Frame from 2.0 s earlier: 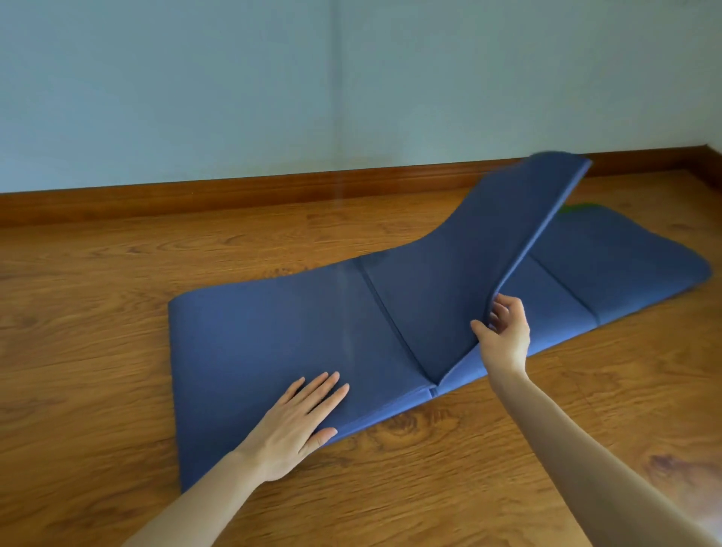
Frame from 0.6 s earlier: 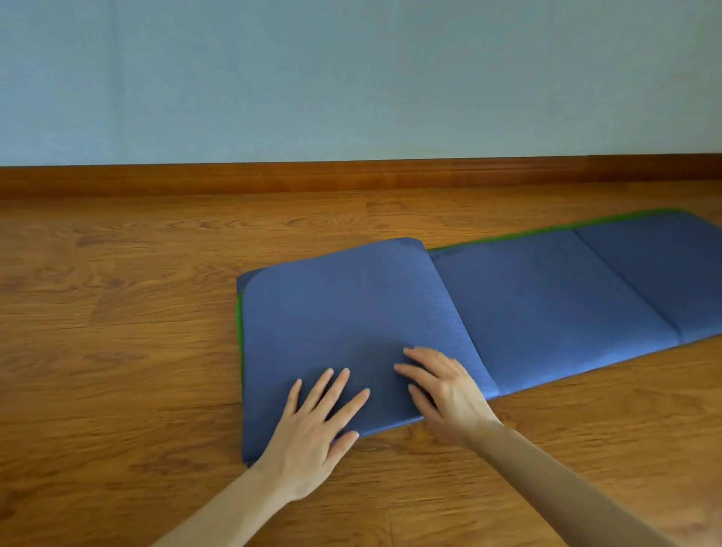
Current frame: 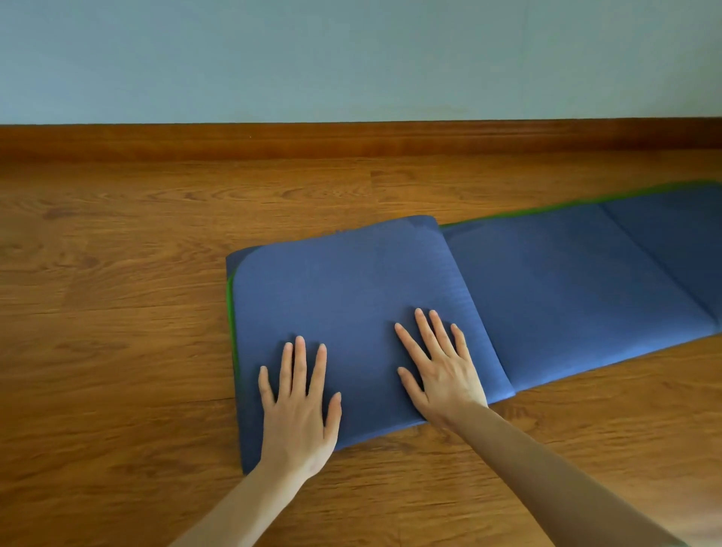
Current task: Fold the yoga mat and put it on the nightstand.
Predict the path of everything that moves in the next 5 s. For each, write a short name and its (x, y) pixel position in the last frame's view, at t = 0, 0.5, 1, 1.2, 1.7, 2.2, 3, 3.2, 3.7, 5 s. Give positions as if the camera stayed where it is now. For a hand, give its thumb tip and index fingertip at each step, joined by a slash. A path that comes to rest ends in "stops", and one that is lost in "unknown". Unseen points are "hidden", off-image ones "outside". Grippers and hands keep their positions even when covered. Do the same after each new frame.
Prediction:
blue and green yoga mat: (468, 307) (473, 309) (498, 307) (498, 309) (494, 305) (507, 255) (568, 136) (495, 185) (398, 269) (367, 290)
left hand: (336, 383)/(319, 354) (335, 381)/(318, 358) (434, 376)/(407, 337) (525, 402)/(493, 320) (470, 399)/(455, 321) (493, 349)/(448, 260) (468, 33)/(452, 95) (374, 64)/(316, 124) (281, 239)/(251, 226) (206, 331)/(183, 300)
right hand: (402, 362)/(403, 323) (399, 363)/(400, 322) (515, 343)/(554, 319) (525, 347)/(542, 373) (501, 344)/(548, 363) (509, 289)/(528, 274) (454, 234)/(527, 156) (327, 271)/(386, 187) (273, 291)/(241, 305) (432, 316)/(428, 332)

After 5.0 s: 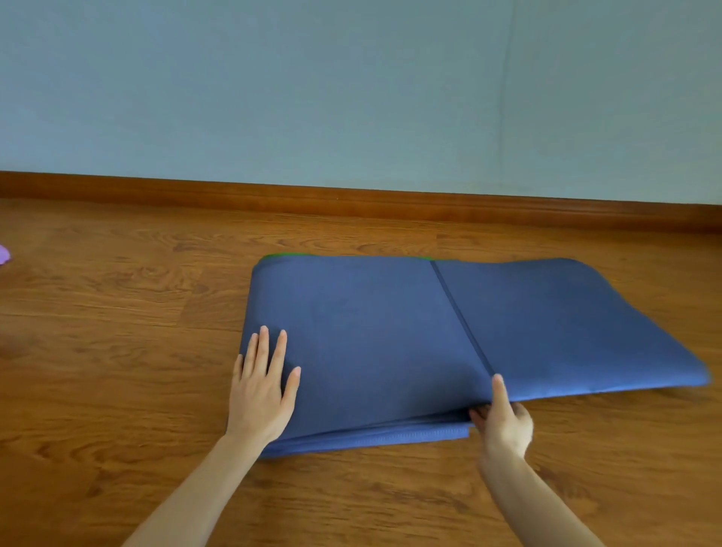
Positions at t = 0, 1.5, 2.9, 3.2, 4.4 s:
blue and green yoga mat: (434, 344) (431, 358) (345, 334) (337, 346) (346, 344)
left hand: (297, 361)/(278, 331) (303, 326)/(277, 300) (176, 304)/(221, 304) (241, 340)/(243, 339) (256, 351)/(249, 370)
right hand: (494, 376)/(487, 392) (567, 404)/(581, 418) (436, 371)/(405, 329) (433, 409)/(376, 378) (419, 341)/(450, 344)

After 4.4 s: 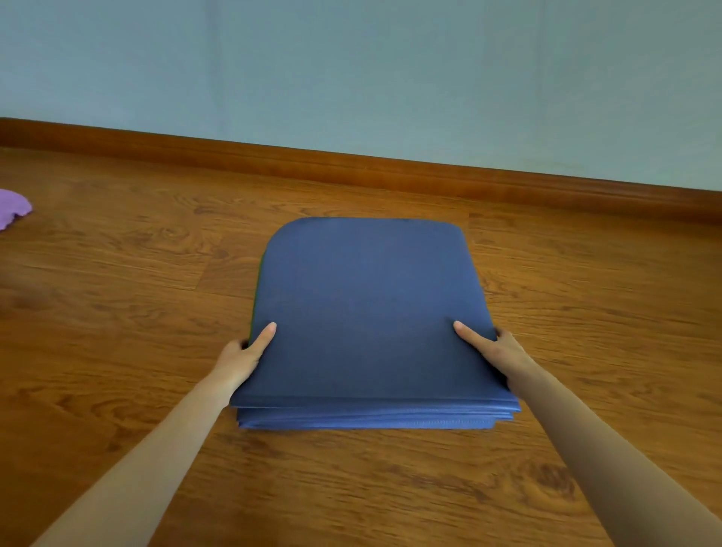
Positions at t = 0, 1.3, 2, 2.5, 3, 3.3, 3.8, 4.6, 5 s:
blue and green yoga mat: (370, 321) (391, 317) (381, 331) (388, 312) (397, 287) (386, 294) (384, 316) stops
left hand: (276, 321)/(268, 340) (266, 378)/(251, 315) (233, 369)/(225, 239) (231, 141)/(217, 141) (327, 146)/(311, 162) (319, 205)/(322, 204) (302, 289)/(338, 291) (259, 154)/(205, 124) (272, 190)/(291, 160)
right hand: (449, 324)/(478, 329) (579, 350)/(546, 247) (562, 339)/(504, 255) (455, 394)/(450, 362) (451, 351)/(444, 349) (442, 349)/(427, 310) (437, 366)/(417, 198) (453, 424)/(413, 342) (445, 393)/(412, 302)

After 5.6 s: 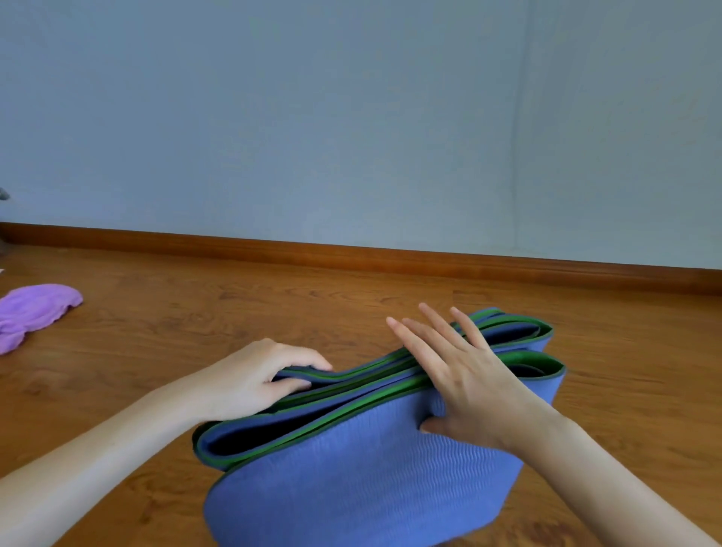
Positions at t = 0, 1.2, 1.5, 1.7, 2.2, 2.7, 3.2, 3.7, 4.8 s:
blue and green yoga mat: (378, 429) (378, 434) (383, 401) (387, 392) (423, 268) hidden hidden hidden hidden
left hand: (327, 380)/(346, 370) (340, 454)/(340, 372) (358, 388)/(337, 336) (361, 385)/(343, 330) (385, 265)/(384, 203) unknown
right hand: (428, 438)/(394, 321) (413, 422)/(402, 364) (410, 380)/(413, 330) (410, 376)/(410, 328) (447, 260)/(448, 211) unknown

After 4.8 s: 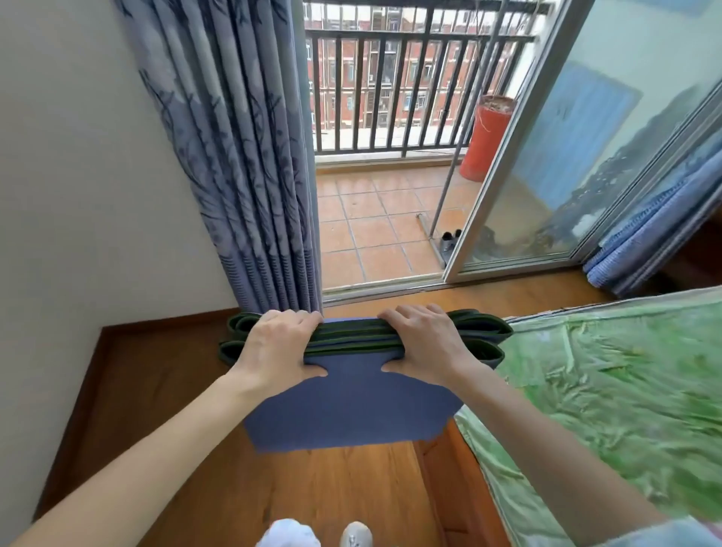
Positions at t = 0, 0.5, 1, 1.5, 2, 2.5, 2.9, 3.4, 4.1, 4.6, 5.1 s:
blue and green yoga mat: (355, 378) (377, 264) (408, 204) (469, 177) (527, 172) (580, 166) (639, 175) (719, 178) outside outside outside
left hand: (320, 385)/(313, 337) (361, 248)/(362, 222) (398, 190)/(401, 172) (462, 165)/(466, 151) (523, 162)/(532, 150) (580, 156)/(593, 148) (640, 164)/(653, 156) (716, 168)/outside outside outside outside
right hand: (381, 363)/(381, 317) (397, 254)/(403, 225) (424, 198)/(438, 178) (484, 173)/(498, 158) (541, 171)/(562, 159) (593, 167)/(618, 161) (655, 175)/(680, 168) outside outside outside outside

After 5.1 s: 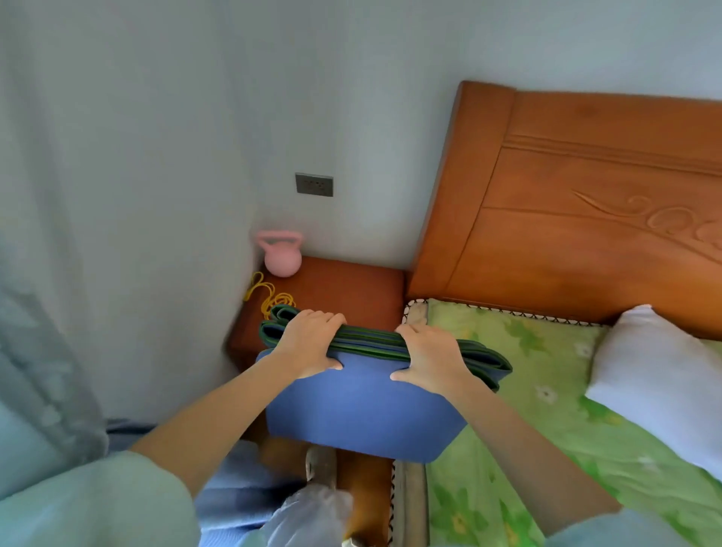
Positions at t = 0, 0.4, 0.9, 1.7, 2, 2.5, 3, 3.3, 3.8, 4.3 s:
blue and green yoga mat: (367, 389) (350, 302) (345, 254) (352, 246) (345, 258) (344, 297) (340, 311) (338, 315) (338, 324) (337, 317)
left hand: (347, 361)/(346, 322) (336, 283)/(335, 253) (326, 262)/(326, 235) (319, 284)/(327, 255) (309, 300)/(314, 269) (312, 359)/(319, 315) (319, 298)/(321, 289) (313, 293)/(279, 277) (303, 287)/(298, 291) (311, 275)/(306, 289)
right hand: (388, 370)/(395, 330) (366, 292)/(375, 265) (357, 249)/(362, 228) (360, 291)/(360, 263) (350, 306)/(345, 276) (348, 357)/(343, 320) (349, 330)/(349, 309) (368, 309)/(384, 291) (370, 312)/(404, 311) (370, 312)/(397, 311)

